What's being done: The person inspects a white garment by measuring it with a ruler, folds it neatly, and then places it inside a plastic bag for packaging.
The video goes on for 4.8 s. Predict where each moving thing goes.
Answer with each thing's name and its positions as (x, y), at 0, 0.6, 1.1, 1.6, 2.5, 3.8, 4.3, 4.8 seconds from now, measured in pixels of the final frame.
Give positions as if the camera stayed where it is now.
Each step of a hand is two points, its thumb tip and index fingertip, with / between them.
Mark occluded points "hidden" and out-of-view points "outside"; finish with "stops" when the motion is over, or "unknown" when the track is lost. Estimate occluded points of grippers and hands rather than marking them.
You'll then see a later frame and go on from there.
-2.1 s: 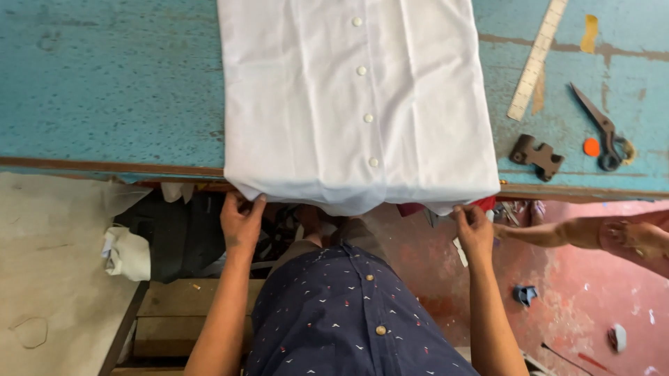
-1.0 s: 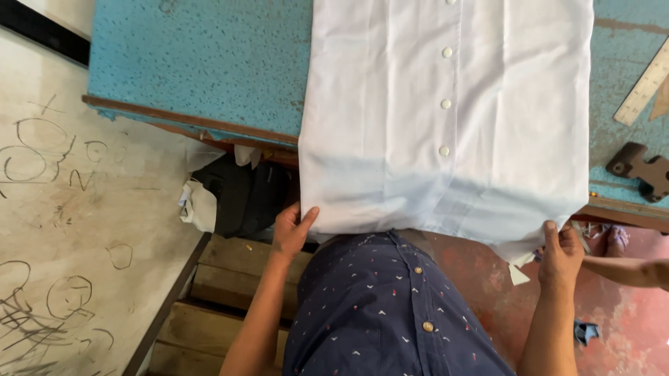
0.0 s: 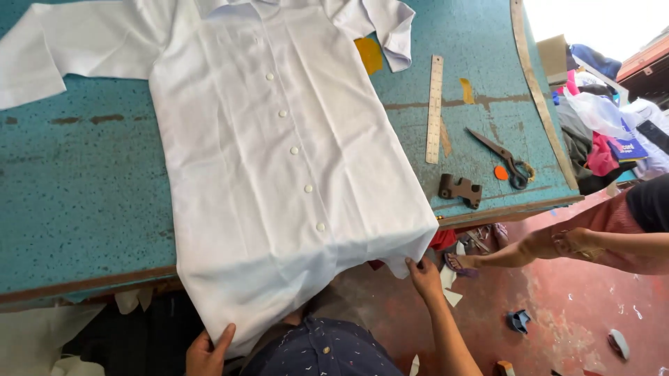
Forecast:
white button-up shirt: (287, 146) (287, 150) (283, 155) (296, 192) (305, 186) (315, 174) (312, 178) (307, 186)
left hand: (232, 322)/(231, 327) (240, 324)/(234, 326) (251, 332)/(229, 321) (229, 320)/(230, 322) (239, 334)/(231, 311) (246, 343)/(248, 333) (245, 338)/(245, 325) (233, 333)/(240, 323)
right hand: (408, 259)/(410, 257) (411, 267)/(412, 266) (414, 274)/(416, 271) (426, 275)/(430, 284) (425, 272)/(433, 254) (413, 277)/(412, 269) (409, 285)/(406, 267) (416, 270)/(417, 274)

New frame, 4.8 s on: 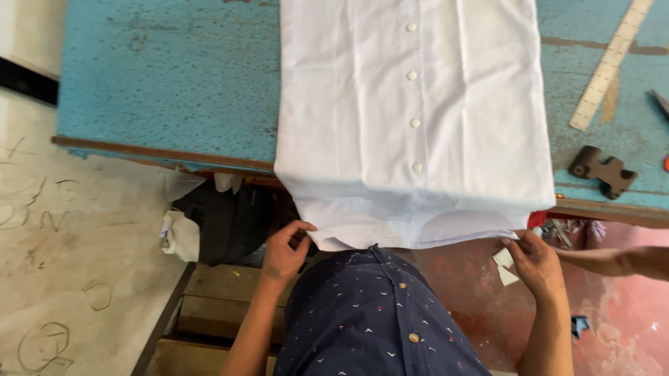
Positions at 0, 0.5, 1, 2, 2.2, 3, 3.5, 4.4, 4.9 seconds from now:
white button-up shirt: (413, 115) (414, 117) (414, 96) outside (410, 5) outside outside outside outside
left hand: (307, 238)/(315, 231) (308, 224)/(309, 216) (319, 214)/(321, 211) (308, 79)/(305, 77) (313, 77)/(312, 77) (326, 14)/(323, 12) outside outside outside
right hand: (505, 239)/(504, 243) (535, 227)/(533, 228) (556, 213)/(554, 215) (605, 93)/(597, 101) (572, 106)/(566, 114) (542, 68)/(550, 71) outside outside outside

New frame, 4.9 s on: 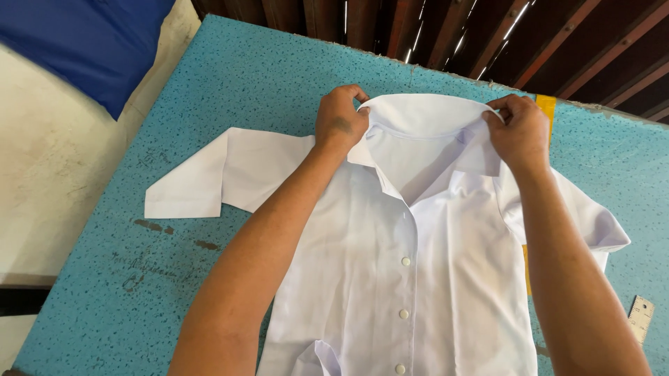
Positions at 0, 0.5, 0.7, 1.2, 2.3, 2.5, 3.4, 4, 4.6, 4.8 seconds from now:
white button-up shirt: (408, 251) (406, 275) (404, 277) (405, 283) (403, 285) (401, 281) (403, 274) stops
left hand: (364, 109)/(367, 106) (344, 214)/(361, 210) (375, 226)/(363, 212) (373, 186)/(363, 189) (373, 220)/(370, 215) (371, 169)/(369, 174) (370, 179)/(355, 157) (340, 168)/(348, 169) (345, 158)/(351, 161) (345, 155)/(358, 163)
right hand: (490, 114)/(491, 109) (489, 223)/(485, 211) (480, 230)/(487, 219) (468, 185)/(483, 192) (471, 220)/(475, 207) (485, 176)/(491, 178) (486, 137)/(483, 148) (492, 142)/(489, 152) (488, 129)/(485, 144) (487, 126)/(482, 141)

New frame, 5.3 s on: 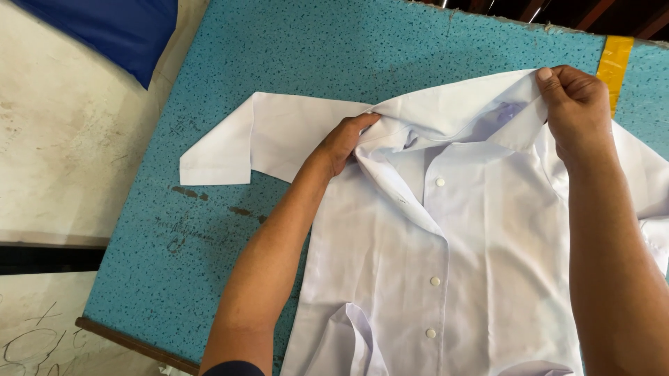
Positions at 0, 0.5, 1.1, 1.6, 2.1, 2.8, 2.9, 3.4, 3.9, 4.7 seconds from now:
white button-up shirt: (437, 235) (438, 226) (437, 224) (436, 221) (433, 224) (435, 226) (437, 227) (438, 229) (440, 229) (430, 292)
left hand: (378, 115)/(388, 126) (378, 81)/(381, 74) (416, 108)/(386, 86) (416, 123)/(401, 78) (410, 140)/(402, 102) (426, 154)/(413, 145) (431, 147)/(416, 148) (402, 147)/(415, 148) (360, 126)/(366, 106) (340, 346)/(321, 318)
right hand: (542, 70)/(532, 87) (536, 61)/(529, 72) (507, 97)/(517, 83) (499, 104)/(515, 79) (453, 150)/(465, 119) (438, 148)/(448, 146) (426, 154)/(438, 149) (418, 205)/(427, 190) (461, 207)/(471, 187) outside/(565, 374)

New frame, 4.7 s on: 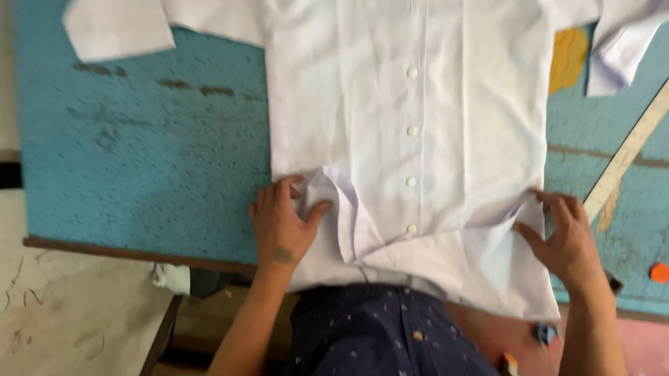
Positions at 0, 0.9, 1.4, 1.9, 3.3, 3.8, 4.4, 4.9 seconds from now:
white button-up shirt: (410, 146) (422, 114) (427, 53) (438, 42) (507, 19) (498, 48) (490, 49) (484, 98)
left hand: (327, 205)/(302, 185) (207, 98)/(183, 81) outside outside outside outside (445, 194)/(478, 165) (493, 106)/(498, 91)

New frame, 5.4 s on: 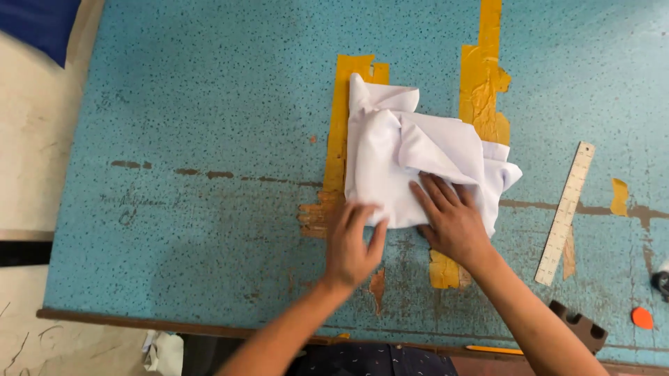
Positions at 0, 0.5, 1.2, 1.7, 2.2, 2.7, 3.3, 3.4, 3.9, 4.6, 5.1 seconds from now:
white button-up shirt: (420, 162) (369, 232) outside outside outside (658, 318) outside outside outside outside outside
black tailor's scissors: (662, 282) (662, 282) (662, 282) outside (643, 215) (645, 233) (579, 169) (566, 183) stops
clear plastic bag: outside outside outside outside (637, 261) (623, 256) (645, 265) (645, 265) outside outside outside
left hand: (389, 215)/(384, 203) (360, 209)/(369, 205) outside outside outside outside (632, 198)/(639, 180) (654, 225)/(658, 197) outside outside outside
right hand: (420, 225)/(410, 185) (383, 224)/(374, 219) outside outside outside outside outside outside outside outside outside

